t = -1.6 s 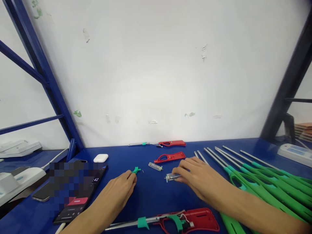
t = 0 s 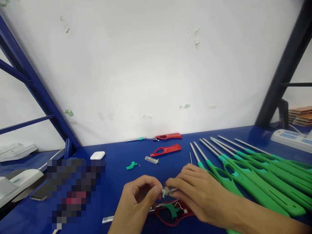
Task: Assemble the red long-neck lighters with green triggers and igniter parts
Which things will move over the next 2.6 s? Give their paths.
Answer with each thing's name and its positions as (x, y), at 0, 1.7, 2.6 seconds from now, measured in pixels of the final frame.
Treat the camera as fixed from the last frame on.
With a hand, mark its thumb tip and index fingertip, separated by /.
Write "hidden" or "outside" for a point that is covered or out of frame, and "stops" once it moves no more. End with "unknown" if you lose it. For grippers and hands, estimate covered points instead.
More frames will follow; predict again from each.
clear plastic fuel tank with valve: (171, 191) (172, 198) (177, 178)
open red lighter body with green trigger and metal neck: (172, 212) (172, 212) (181, 209)
right hand: (174, 190)/(166, 188) (184, 187)/(169, 191) (175, 178)/(182, 186)

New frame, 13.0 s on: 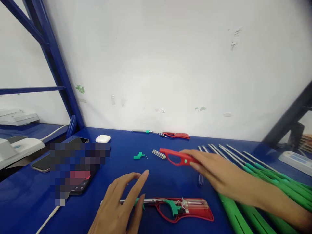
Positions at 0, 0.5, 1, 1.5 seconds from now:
red lighter handle cover: (182, 159) (182, 204) (182, 207) (181, 207)
left hand: (137, 194)/(145, 172) (144, 203)/(157, 192) (145, 203)/(155, 191) (140, 206)/(157, 197)
right hand: (193, 165)/(180, 154) (185, 215)/(173, 193) (183, 219)/(173, 197) (182, 213)/(185, 206)

